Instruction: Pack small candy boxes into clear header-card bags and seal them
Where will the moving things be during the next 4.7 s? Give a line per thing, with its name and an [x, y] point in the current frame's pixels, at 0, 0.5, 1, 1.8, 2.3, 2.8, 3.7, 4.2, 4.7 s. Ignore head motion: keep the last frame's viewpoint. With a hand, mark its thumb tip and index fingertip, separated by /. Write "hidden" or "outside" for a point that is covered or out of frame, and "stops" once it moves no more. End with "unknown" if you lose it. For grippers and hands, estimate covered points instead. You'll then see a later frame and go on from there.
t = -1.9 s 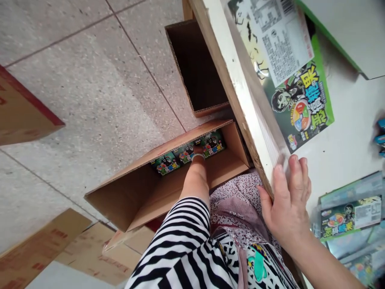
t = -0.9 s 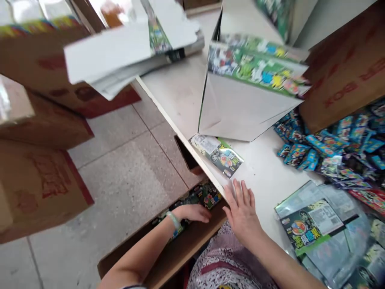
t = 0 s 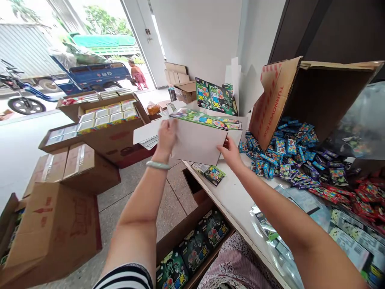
white cardboard display box with lid: [202, 138] [205, 174] [254, 159] [256, 165] stops
clear bag with printed header card: hidden hidden [337, 256] [337, 256] [331, 255] [337, 267] outside outside outside
right hand: [216, 147]/[220, 136] [230, 231]/[212, 232] [246, 218]/[235, 205] [290, 218]/[283, 209] [345, 234]/[337, 219] [334, 250]/[334, 231] outside outside outside

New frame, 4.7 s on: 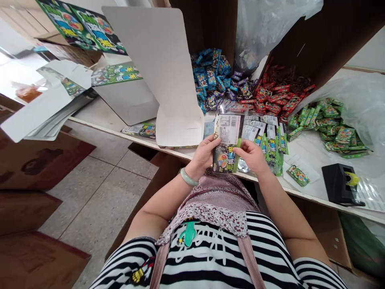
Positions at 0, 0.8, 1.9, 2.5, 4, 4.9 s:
clear bag with printed header card: [227, 144] [265, 142] [217, 140] [247, 136] [261, 140] [247, 140]
left hand: [223, 138]/[224, 136] [229, 154]/[226, 140] [224, 143]/[222, 149] [225, 151]/[225, 150] [242, 146]/[237, 147] [240, 149]/[237, 141]
right hand: [231, 148]/[232, 147] [245, 150]/[248, 141] [235, 146]/[236, 150] [237, 153]/[235, 152] [268, 144]/[269, 148] [234, 148]/[236, 144]

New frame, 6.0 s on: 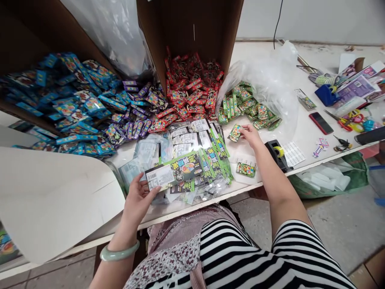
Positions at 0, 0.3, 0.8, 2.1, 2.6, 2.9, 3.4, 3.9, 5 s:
clear bag with printed header card: [174, 171] [175, 173] [181, 172] [172, 177] [178, 180] [177, 181] [173, 181] [166, 178] [161, 172]
small green candy box: [236, 132] [236, 134] [245, 134] [207, 163] [201, 169] [200, 169] [193, 161] [203, 179] [201, 192]
left hand: [161, 185]/[144, 173] [160, 186]/[146, 172] [173, 188]/[172, 165] [165, 196]/[161, 168] [168, 202]/[168, 174] [167, 203]/[167, 174] [167, 202]/[163, 174] [164, 200]/[154, 173] [164, 194]/[151, 169]
right hand: [238, 128]/[241, 128] [238, 130]/[240, 127] [239, 129]/[242, 126] [211, 175]/[192, 158] [204, 181]/[185, 166] [203, 179]/[185, 164] [197, 173]/[183, 154] [209, 194]/[188, 174] [204, 206]/[183, 170]

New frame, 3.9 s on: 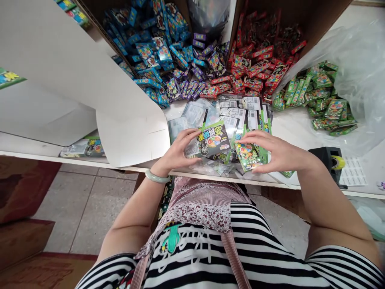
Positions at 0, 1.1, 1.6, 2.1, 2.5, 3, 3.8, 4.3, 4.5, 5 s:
clear bag with printed header card: [210, 141] [207, 134] [215, 147] [215, 143] [206, 135] [201, 135] [204, 137] [212, 143] [213, 145] [206, 139]
small green candy box: [249, 154] [245, 165] [244, 142] [237, 137] hidden hidden hidden hidden hidden hidden
small red candy box: hidden hidden hidden hidden hidden [218, 93] [237, 130] [239, 139] [237, 138] hidden
left hand: [202, 159]/[203, 132] [204, 154]/[200, 128] [203, 162]/[208, 137] [206, 160]/[208, 134] [203, 154]/[198, 127] [197, 153]/[191, 127] [200, 153]/[197, 129] [202, 159]/[204, 133] [204, 161]/[207, 136] [203, 160]/[198, 131]
right hand: [250, 171]/[235, 144] [242, 179]/[234, 138] [245, 154]/[232, 134] [230, 154]/[227, 121] [222, 95]/[224, 94] [220, 92]/[223, 91] [234, 138]/[237, 121] [242, 152]/[230, 133] [237, 153]/[225, 132] [225, 109]/[221, 105]

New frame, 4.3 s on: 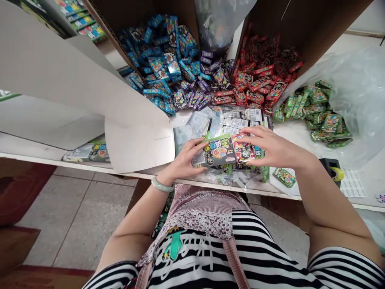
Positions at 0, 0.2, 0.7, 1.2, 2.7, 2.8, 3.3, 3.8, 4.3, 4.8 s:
clear bag with printed header card: [217, 152] [217, 153] [211, 147] [202, 146] [215, 154] [215, 157] [210, 151] [197, 148] [186, 145] [198, 148]
small blue candy box: hidden hidden hidden hidden hidden hidden hidden [182, 68] [210, 92] [253, 137]
left hand: [206, 167]/[209, 142] [208, 169]/[212, 144] [207, 168]/[203, 140] [198, 168]/[193, 139] [207, 170]/[208, 146] [207, 172]/[210, 148] [207, 171]/[203, 144] [193, 173]/[187, 144] [186, 167]/[181, 141] [199, 167]/[192, 144]
right hand: [246, 161]/[234, 143] [241, 163]/[230, 142] [230, 120]/[226, 116] unknown

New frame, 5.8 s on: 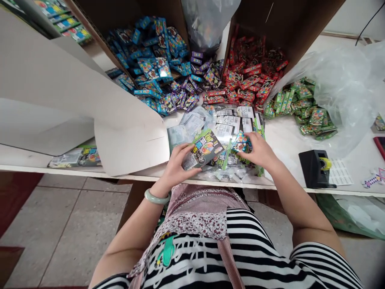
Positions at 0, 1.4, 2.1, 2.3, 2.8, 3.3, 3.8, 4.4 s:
clear bag with printed header card: [203, 151] [207, 161] [212, 169] [215, 175] [218, 175] [217, 179] stops
small blue candy box: [242, 144] [232, 151] [217, 147] [215, 154] [218, 154] [218, 156] [218, 160] [217, 162]
left hand: [201, 168]/[195, 145] [200, 181]/[199, 154] [208, 164]/[201, 145] [211, 170]/[200, 147] [213, 173]/[207, 153] [211, 161]/[211, 155] [214, 157]/[211, 161] [212, 170]/[212, 161]
right hand: [240, 153]/[243, 134] [232, 164]/[219, 144] [229, 152]/[229, 138] [225, 160]/[232, 151] [228, 161]/[230, 154] [227, 160]/[229, 154] [222, 157]/[226, 159] [227, 167]/[226, 167]

